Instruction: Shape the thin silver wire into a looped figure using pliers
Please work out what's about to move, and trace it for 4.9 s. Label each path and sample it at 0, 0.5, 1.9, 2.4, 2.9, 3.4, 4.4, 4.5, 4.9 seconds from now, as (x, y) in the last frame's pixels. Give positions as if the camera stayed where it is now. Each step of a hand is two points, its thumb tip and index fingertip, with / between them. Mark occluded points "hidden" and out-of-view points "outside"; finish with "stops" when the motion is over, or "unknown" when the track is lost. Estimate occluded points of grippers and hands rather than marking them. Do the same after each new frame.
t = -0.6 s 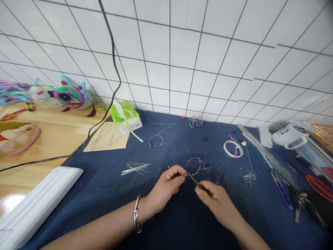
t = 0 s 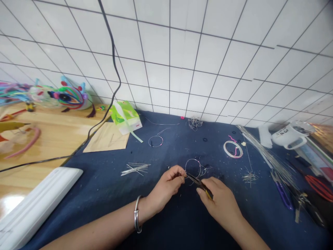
right hand: (202, 190)/(201, 188) (203, 190)/(203, 186) (204, 186)/(204, 182) (205, 185)/(206, 182) (202, 187)/(202, 182) (202, 187)/(202, 182) (199, 190)/(200, 194) stops

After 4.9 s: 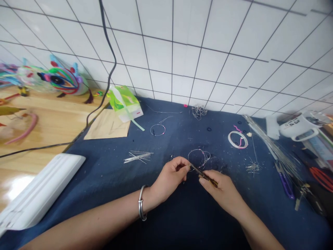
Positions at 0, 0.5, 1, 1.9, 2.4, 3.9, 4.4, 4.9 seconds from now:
yellow and black needle-nose pliers: (204, 176) (203, 176) (197, 166) (185, 151) (185, 151) (191, 148) stops
looped silver wire figure: (197, 160) (195, 160) (191, 150) (180, 137) (179, 137) (182, 137) (177, 142) (178, 141)
left hand: (190, 166)/(190, 168) (190, 168)/(191, 170) (185, 158)/(186, 160) (173, 143)/(173, 145) (173, 143)/(174, 146) (176, 146)/(178, 145) (176, 147)/(174, 142) (175, 147)/(174, 142)
right hand: (203, 179)/(204, 184) (202, 179)/(204, 185) (198, 169)/(195, 167) (184, 154)/(182, 150) (185, 154)/(183, 151) (195, 150)/(194, 144) (194, 152)/(192, 148) (194, 152)/(193, 149)

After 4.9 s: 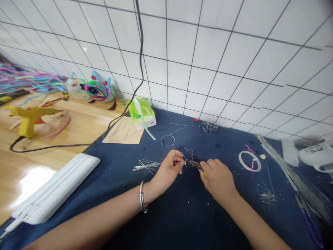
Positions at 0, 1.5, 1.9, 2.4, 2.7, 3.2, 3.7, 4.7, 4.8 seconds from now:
right hand: (203, 170)/(202, 166) (197, 174)/(203, 181) (197, 174)/(203, 181) (197, 174)/(199, 179) stops

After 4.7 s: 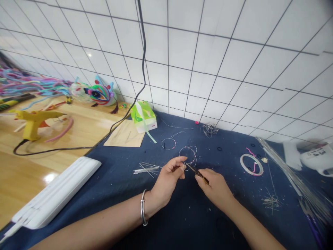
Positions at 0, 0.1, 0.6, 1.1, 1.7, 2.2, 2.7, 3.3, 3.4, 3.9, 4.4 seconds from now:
right hand: (200, 177)/(200, 183) (199, 176)/(200, 182) (200, 176)/(199, 181) (200, 177)/(199, 177) (200, 177)/(200, 179) (201, 177)/(200, 179) (201, 177)/(200, 179) (202, 176)/(200, 177) (202, 175)/(200, 176) (203, 175)/(202, 176) (202, 175)/(201, 179)

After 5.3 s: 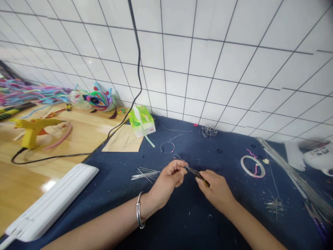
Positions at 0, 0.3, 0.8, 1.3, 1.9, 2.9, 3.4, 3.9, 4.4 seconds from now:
yellow and black needle-nose pliers: (198, 175) (198, 175) (199, 176) (199, 177) (199, 179) (201, 177) (200, 178) (200, 166) (189, 164)
looped silver wire figure: (180, 160) (181, 160) (186, 163) (186, 163) (187, 165) (188, 164) (189, 165) (181, 162) (182, 167)
left hand: (186, 170)/(188, 166) (185, 170)/(186, 173) (187, 170)/(187, 174) (187, 174)/(187, 176) (188, 174)/(188, 178) (189, 175)/(189, 176) (191, 178)/(190, 180) (182, 166)/(182, 165) (181, 169)/(183, 165)
right hand: (200, 179)/(202, 185) (200, 179)/(202, 183) (201, 180)/(201, 184) (201, 181)/(200, 182) (201, 181)/(201, 185) (204, 181)/(201, 179) (203, 182)/(201, 179) (199, 171)/(198, 168) (187, 166)/(186, 166)

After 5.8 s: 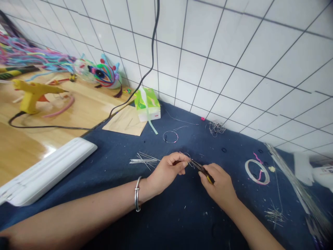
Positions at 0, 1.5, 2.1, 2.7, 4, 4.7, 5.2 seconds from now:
looped silver wire figure: (188, 159) (190, 162) (189, 162) (191, 163) (190, 167) (189, 161) (189, 164)
left hand: (188, 163)/(191, 162) (189, 164)/(190, 164) (189, 164)/(190, 164) (189, 164)/(191, 164) (186, 166)/(189, 168) (182, 164)/(190, 167) (184, 164)/(189, 167)

